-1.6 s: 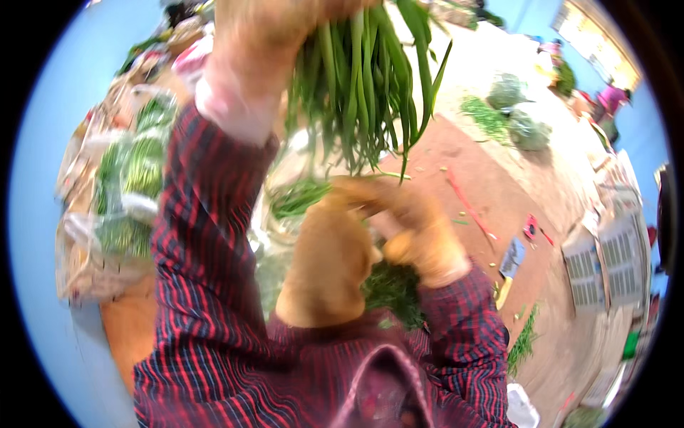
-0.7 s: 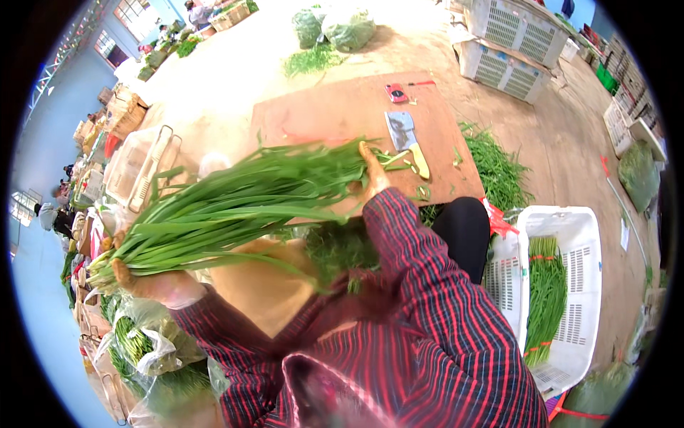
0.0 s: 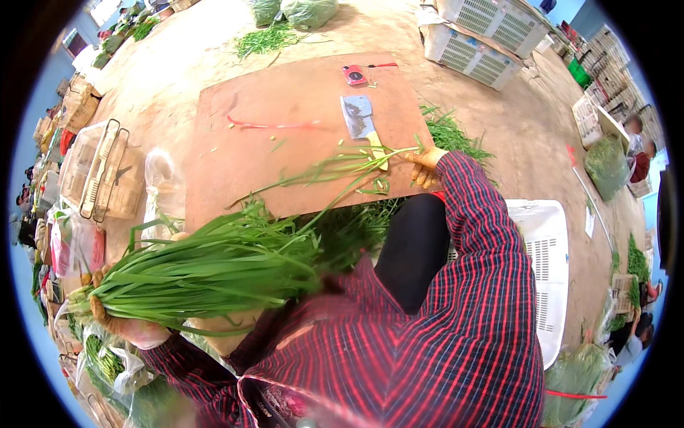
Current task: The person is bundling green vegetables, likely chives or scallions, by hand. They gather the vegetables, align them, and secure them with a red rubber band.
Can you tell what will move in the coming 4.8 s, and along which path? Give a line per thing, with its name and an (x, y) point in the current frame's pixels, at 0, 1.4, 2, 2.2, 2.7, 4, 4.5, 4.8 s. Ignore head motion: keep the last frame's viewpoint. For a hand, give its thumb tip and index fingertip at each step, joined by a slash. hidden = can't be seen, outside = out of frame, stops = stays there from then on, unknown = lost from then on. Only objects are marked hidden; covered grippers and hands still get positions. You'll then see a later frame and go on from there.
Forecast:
bunch of long green scallions: (203, 273) (245, 283) (185, 234) (120, 223) (119, 203) (262, 22) (256, 97) (252, 94)
left hand: (98, 304)/(94, 279) (229, 269)/(226, 222) (97, 233)/(97, 207) (47, 225)/(46, 205) (73, 193)/(54, 174) (205, 142)/(162, 103) (268, 117)/(255, 87) (202, 140)/(188, 113)
right hand: (402, 153)/(410, 172) (237, 238)/(226, 220) (294, 244)/(294, 217) (355, 207)/(355, 190) (160, 224)/(126, 230) (223, 54)/(239, 32) (222, 110)/(228, 79) (224, 76)/(232, 56)

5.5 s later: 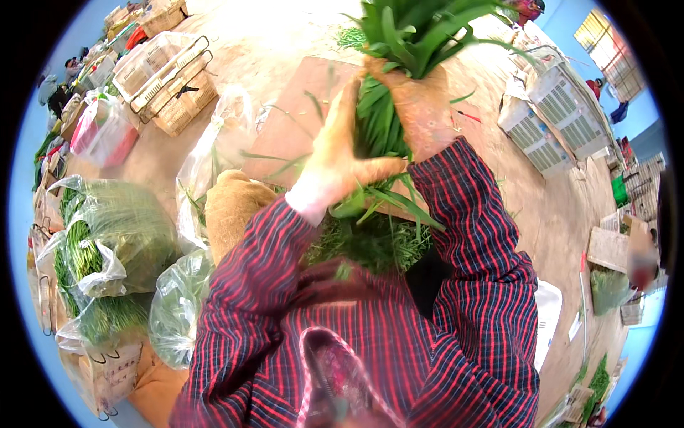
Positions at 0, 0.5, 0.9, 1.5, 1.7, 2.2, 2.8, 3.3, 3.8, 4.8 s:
bunch of long green scallions: (387, 96) (309, 140) (269, 119) (221, 141) (262, 127) (251, 213) (262, 218) (259, 217) (252, 209) (255, 219)
left hand: (393, 161)/(349, 80) (339, 124)/(325, 102) (274, 99)/(277, 77) (251, 106)/(247, 72) (263, 100)/(274, 68) (174, 169)/(182, 159) (190, 169)/(201, 164) (186, 172)/(196, 167) (180, 163)/(193, 156) (184, 167)/(201, 156)
right hand: (364, 64)/(373, 47) (324, 177)/(350, 113) (340, 237)/(338, 226) (398, 206)/(389, 176) (358, 170)/(330, 113) (327, 264)/(318, 234) (322, 254)/(313, 232) (386, 266)/(368, 263) (319, 250)/(306, 225) (325, 249)/(318, 249)

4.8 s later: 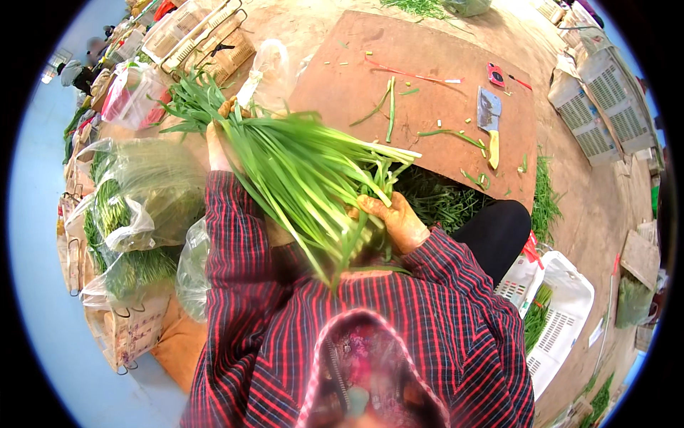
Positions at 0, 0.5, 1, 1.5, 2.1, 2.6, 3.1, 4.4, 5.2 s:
bunch of long green scallions: (291, 166) (282, 160) (287, 163) (286, 153) (286, 145) (293, 139) (291, 137) (292, 149) (285, 142)
left hand: (217, 112)/(236, 100) (206, 123)/(220, 115) (207, 125)/(218, 119) (205, 125)/(215, 117) (213, 112)/(223, 111) (213, 133)/(224, 120) (217, 140)/(231, 126) (215, 137)/(227, 128) (210, 136)/(222, 126)
right hand: (363, 199)/(356, 199) (441, 172)/(430, 173) (354, 159)/(345, 157) (349, 188)/(343, 176) (370, 182)/(338, 163) (432, 233)/(421, 197) (309, 181)/(310, 171) (349, 176)/(336, 161) (359, 189)/(353, 169)

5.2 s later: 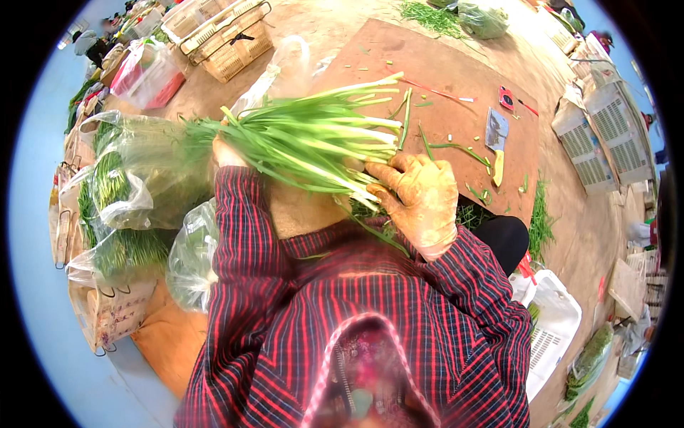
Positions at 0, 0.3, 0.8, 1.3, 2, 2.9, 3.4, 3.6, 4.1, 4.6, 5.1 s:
bunch of long green scallions: (299, 137) (306, 139) (282, 120) (270, 131) (300, 140) (292, 139) (295, 140) (294, 140) (296, 144) (294, 138) (297, 138)
left hand: (224, 121)/(238, 113) (224, 122)/(239, 114) (232, 118)/(231, 112) (210, 115)/(217, 111) (221, 118)/(233, 112) (221, 122)/(232, 118) (221, 125)/(240, 115) (218, 124)/(236, 114) (218, 125)/(235, 120) (218, 122)/(233, 114) (220, 120)/(236, 114)
right hand: (378, 188)/(374, 168) (378, 192)/(368, 172) (333, 165)/(339, 162) (344, 177)/(348, 174) (432, 201)/(431, 190) (372, 175)/(366, 175) (437, 198)/(436, 184) (375, 192)/(370, 173) (426, 198)/(417, 199) (362, 196)/(363, 188) (369, 198)/(369, 194)

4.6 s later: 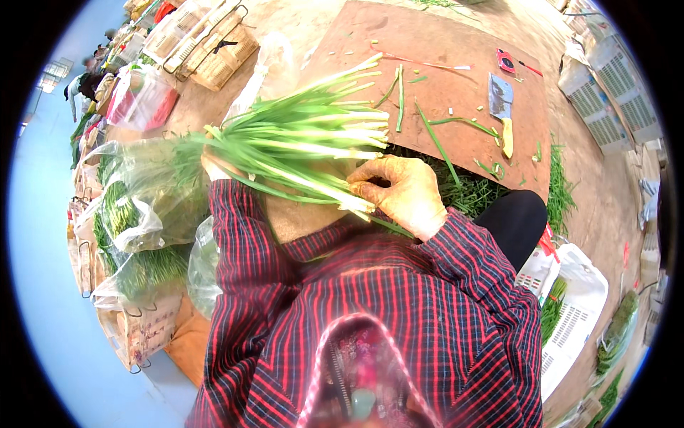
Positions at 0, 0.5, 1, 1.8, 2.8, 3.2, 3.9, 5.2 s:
bunch of long green scallions: (286, 137) (289, 137) (279, 144) (283, 138) (275, 132) (281, 139) (289, 134) (281, 166)
right hand: (356, 190)/(357, 181) (363, 192)/(364, 187) (478, 204)/(476, 193) (490, 204)/(489, 188) (353, 191)/(342, 168) (409, 190)/(402, 184) (434, 172)/(436, 159) (360, 166)/(351, 148)

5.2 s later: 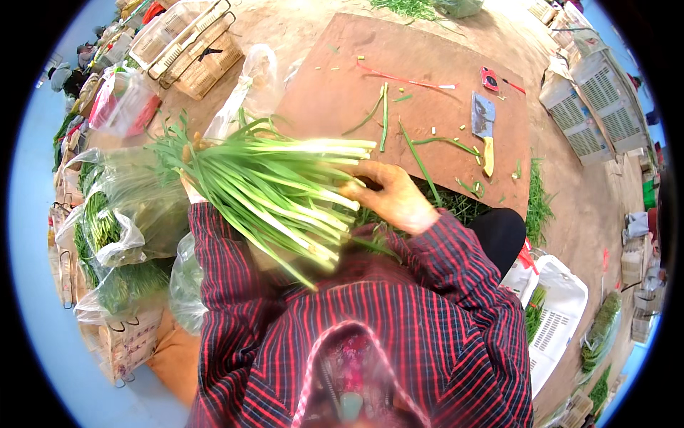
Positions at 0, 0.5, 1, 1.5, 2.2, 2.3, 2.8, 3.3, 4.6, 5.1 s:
right hand: (348, 191)/(339, 172) (395, 204)/(383, 215) (316, 216)/(315, 200) (410, 231)/(404, 229) (341, 195)/(342, 179) (357, 193)/(356, 184) (375, 172)/(373, 149) (303, 161)/(298, 143) (318, 176)/(312, 160) (369, 178)/(358, 173)

